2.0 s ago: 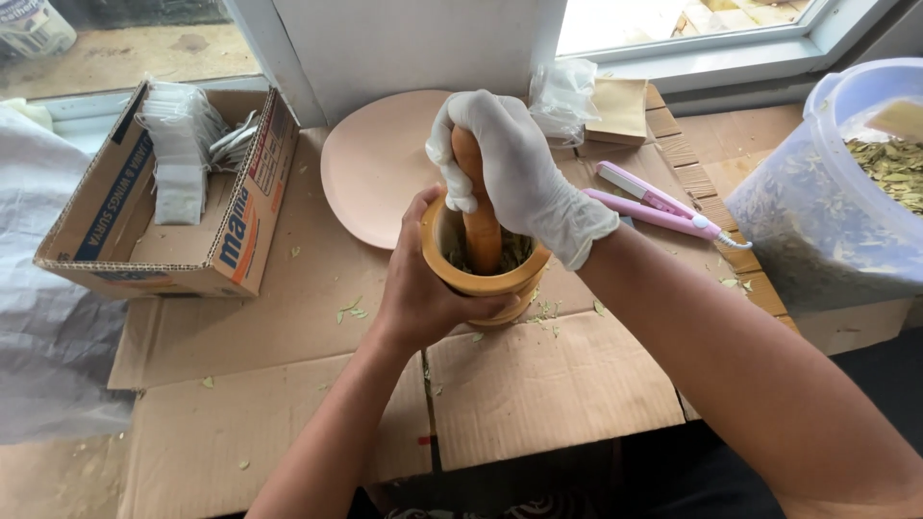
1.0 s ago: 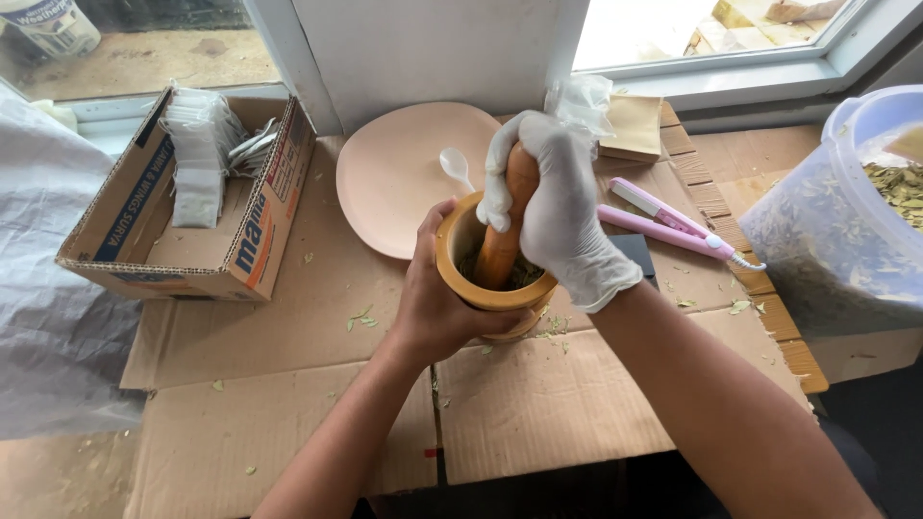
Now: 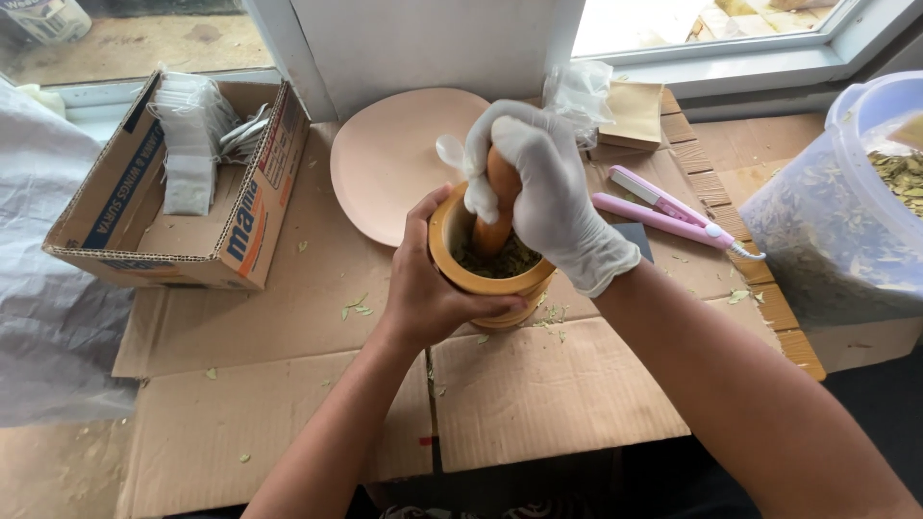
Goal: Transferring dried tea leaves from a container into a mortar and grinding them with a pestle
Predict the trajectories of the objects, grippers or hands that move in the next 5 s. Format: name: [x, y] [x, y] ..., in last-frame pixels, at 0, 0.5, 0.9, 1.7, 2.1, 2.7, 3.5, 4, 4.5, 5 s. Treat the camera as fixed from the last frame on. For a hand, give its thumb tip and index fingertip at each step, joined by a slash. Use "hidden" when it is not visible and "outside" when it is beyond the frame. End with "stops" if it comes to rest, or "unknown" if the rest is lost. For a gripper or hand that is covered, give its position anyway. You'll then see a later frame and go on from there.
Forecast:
wooden pestle: [498, 199] [508, 198] [482, 230] [497, 207] [508, 218] [480, 228] [523, 189] [523, 186] [483, 202] [479, 232]
left hand: [518, 309]/[438, 188] [516, 306]/[442, 193] [530, 302]/[450, 179] [519, 306]/[443, 189] [517, 303]/[451, 191] [520, 297]/[467, 196] [520, 303]/[464, 195] [518, 305]/[446, 190] [515, 305]/[449, 189] [521, 306]/[442, 176]
right hand: [492, 138]/[466, 171] [498, 112]/[487, 145] [461, 172]/[450, 213] [488, 120]/[469, 167] [501, 151]/[479, 194] [461, 174]/[454, 212] [529, 87]/[507, 133] [561, 76]/[529, 121] [479, 109]/[465, 153] [431, 152]/[435, 199]

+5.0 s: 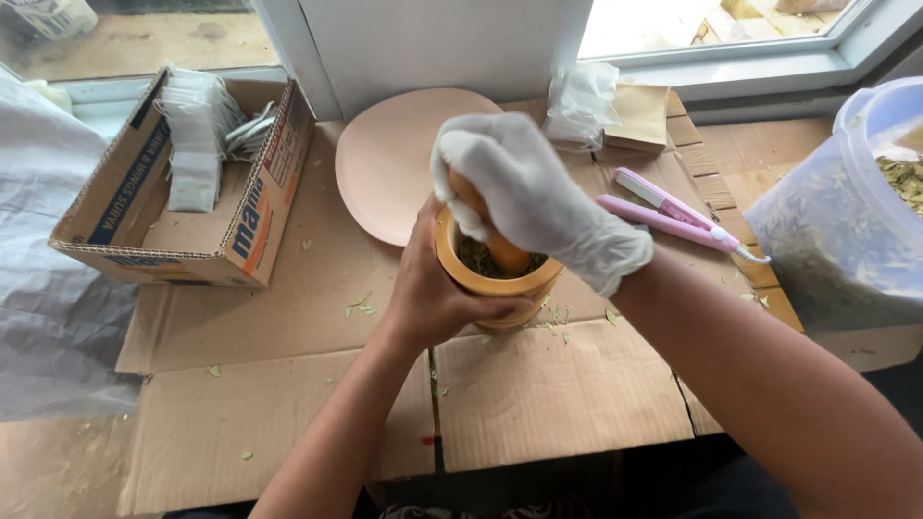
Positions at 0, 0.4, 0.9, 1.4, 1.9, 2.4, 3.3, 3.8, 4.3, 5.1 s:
wooden pestle: [490, 228] [502, 187] [542, 197] [513, 212] [479, 194] [516, 186] [490, 208] [533, 216] [513, 193] [488, 211]
left hand: [529, 303]/[452, 172] [524, 302]/[457, 186] [527, 296]/[453, 185] [532, 299]/[462, 192] [531, 298]/[466, 195] [531, 302]/[459, 190] [533, 298]/[472, 195] [531, 301]/[467, 191] [529, 301]/[458, 187] [524, 300]/[447, 189]
right hand: [444, 147]/[447, 194] [502, 106]/[477, 150] [548, 119]/[529, 154] [501, 162]/[487, 191] [469, 125]/[453, 154] [532, 98]/[507, 138] [489, 137]/[468, 172] [534, 157]/[509, 193] [537, 119]/[512, 149] [471, 153]/[463, 193]

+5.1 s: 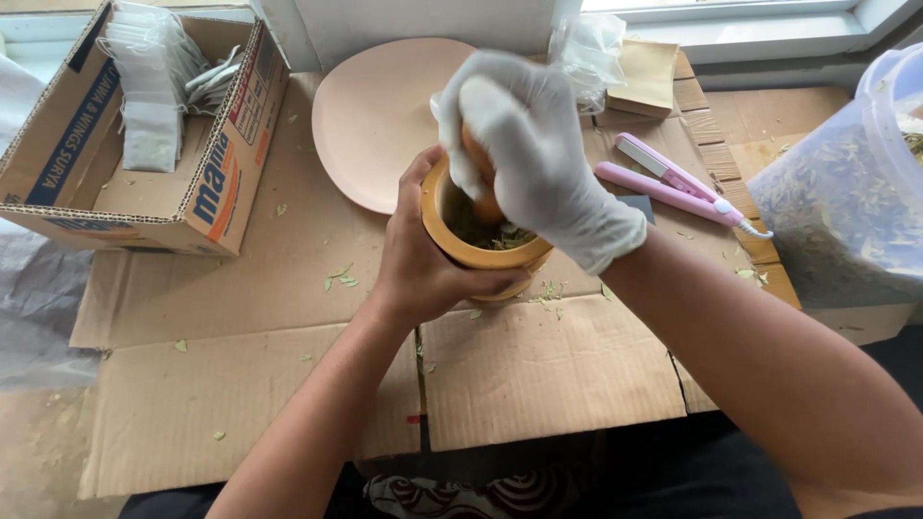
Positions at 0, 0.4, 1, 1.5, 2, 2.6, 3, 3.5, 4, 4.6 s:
wooden pestle: [483, 173] [503, 197] [501, 163] [520, 199] [484, 184] [501, 166] [504, 168] [550, 163] [482, 166] [512, 174]
left hand: [519, 276]/[435, 151] [520, 273]/[431, 149] [521, 278]/[469, 164] [520, 280]/[452, 154] [517, 278]/[439, 151] [524, 282]/[461, 157] [522, 281]/[445, 155] [525, 281]/[461, 160] [521, 277]/[461, 159] [518, 277]/[438, 152]
right hand: [464, 102]/[454, 151] [495, 128]/[477, 186] [514, 77]/[487, 124] [525, 137]/[499, 185] [489, 114]/[467, 159] [511, 70]/[491, 122] [451, 110]/[472, 109] [538, 53]/[537, 125] [462, 74]/[464, 121] [478, 104]/[493, 144]

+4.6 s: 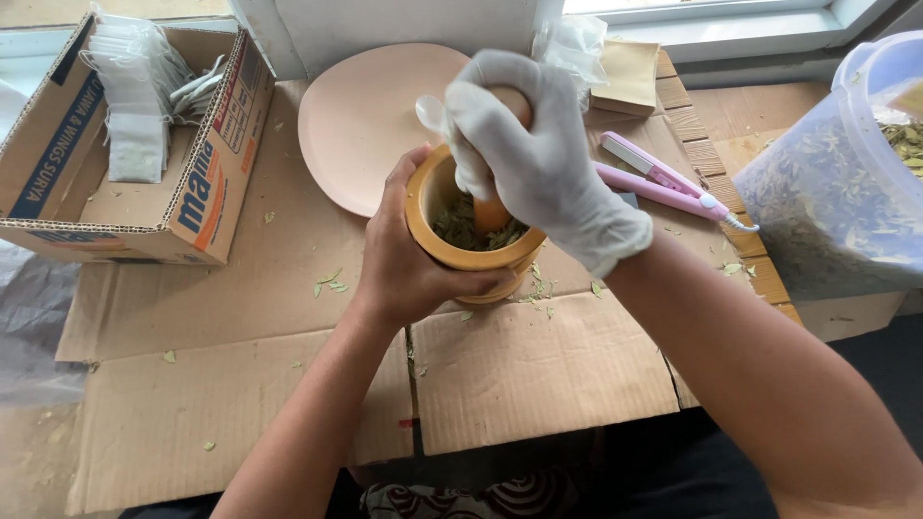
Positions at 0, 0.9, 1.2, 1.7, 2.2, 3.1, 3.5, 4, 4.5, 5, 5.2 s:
wooden pestle: [495, 170] [527, 146] [506, 162] [472, 161] [476, 155] [440, 160] [456, 165] [461, 187] [473, 171] [492, 175] [487, 176]
left hand: [506, 275]/[424, 152] [509, 275]/[426, 151] [509, 275]/[449, 159] [510, 273]/[445, 161] [510, 277]/[452, 163] [508, 272]/[430, 144] [510, 277]/[441, 152] [510, 277]/[434, 153] [506, 279]/[416, 152] [512, 274]/[421, 147] [509, 275]/[451, 157]
right hand: [459, 101]/[475, 141] [513, 49]/[499, 109] [484, 72]/[481, 120] [456, 49]/[459, 97] [490, 33]/[466, 88] [372, 29]/[386, 85] [394, 43]/[413, 103] [436, 93]/[439, 146] [416, 53]/[430, 113] [486, 67]/[469, 120] [491, 69]/[474, 122]

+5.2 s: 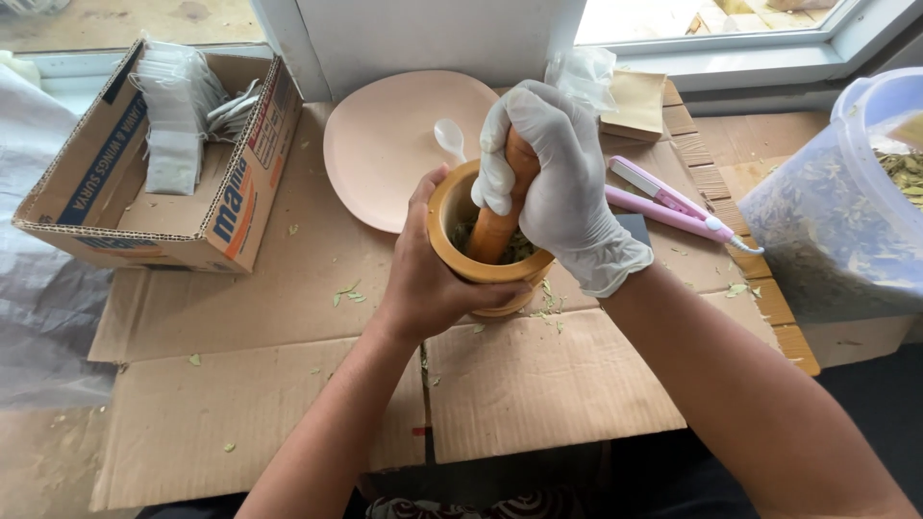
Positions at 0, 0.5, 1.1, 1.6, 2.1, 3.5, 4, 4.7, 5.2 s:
wooden pestle: [506, 196] [504, 194] [501, 200] [510, 191] [487, 215] [533, 193] [485, 204] [501, 202] [507, 171]
left hand: [522, 289]/[470, 178] [522, 291]/[443, 170] [522, 290]/[458, 172] [522, 289]/[445, 167] [525, 284]/[467, 170] [525, 289]/[450, 171] [525, 291]/[453, 172] [522, 292]/[458, 178] [522, 292]/[458, 180]
right hand: [513, 101]/[495, 147] [465, 112]/[462, 160] [500, 120]/[481, 167] [474, 103]/[475, 156] [441, 147]/[446, 190] [570, 107]/[546, 142] [455, 124]/[459, 162] [512, 122]/[490, 164] [500, 71]/[486, 109]

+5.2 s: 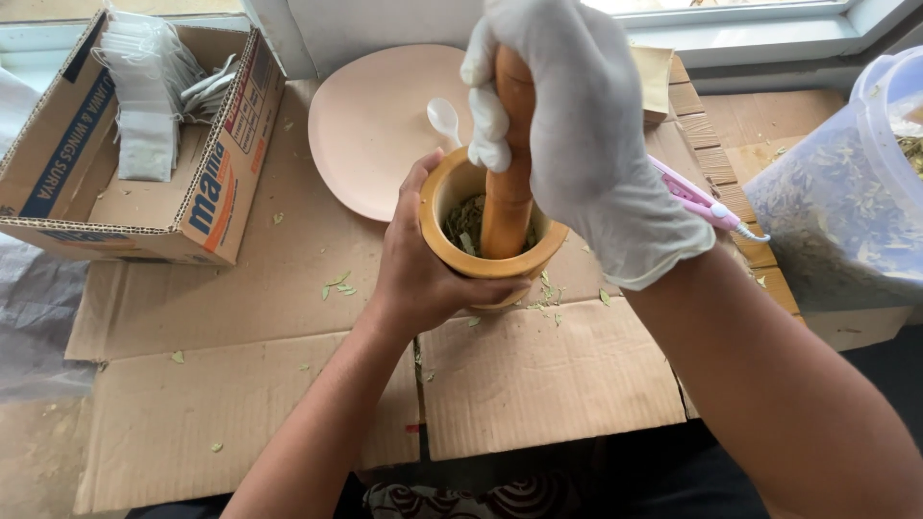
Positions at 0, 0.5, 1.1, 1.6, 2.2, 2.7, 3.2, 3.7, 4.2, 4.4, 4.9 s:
wooden pestle: [511, 156] [481, 201] [528, 170] [491, 171] [462, 190] [466, 190] [512, 149] [514, 146] [497, 166] [513, 170] [483, 192]
left hand: [525, 283]/[456, 162] [523, 283]/[436, 157] [526, 285]/[451, 159] [525, 282]/[461, 169] [525, 274]/[455, 175] [528, 272]/[473, 175] [526, 277]/[448, 159] [527, 280]/[458, 164] [529, 282]/[465, 172] [528, 280]/[465, 164] [516, 282]/[449, 157]
right hand: [504, 41]/[487, 86] [478, 104]/[460, 155] [575, 94]/[535, 134] [494, 79]/[478, 136] [402, 99]/[421, 154] [415, 162]/[426, 192] [534, 45]/[515, 84] [552, 21]/[531, 58] [483, 48]/[469, 106] [519, 57]/[500, 104] [442, 163]/[445, 206]

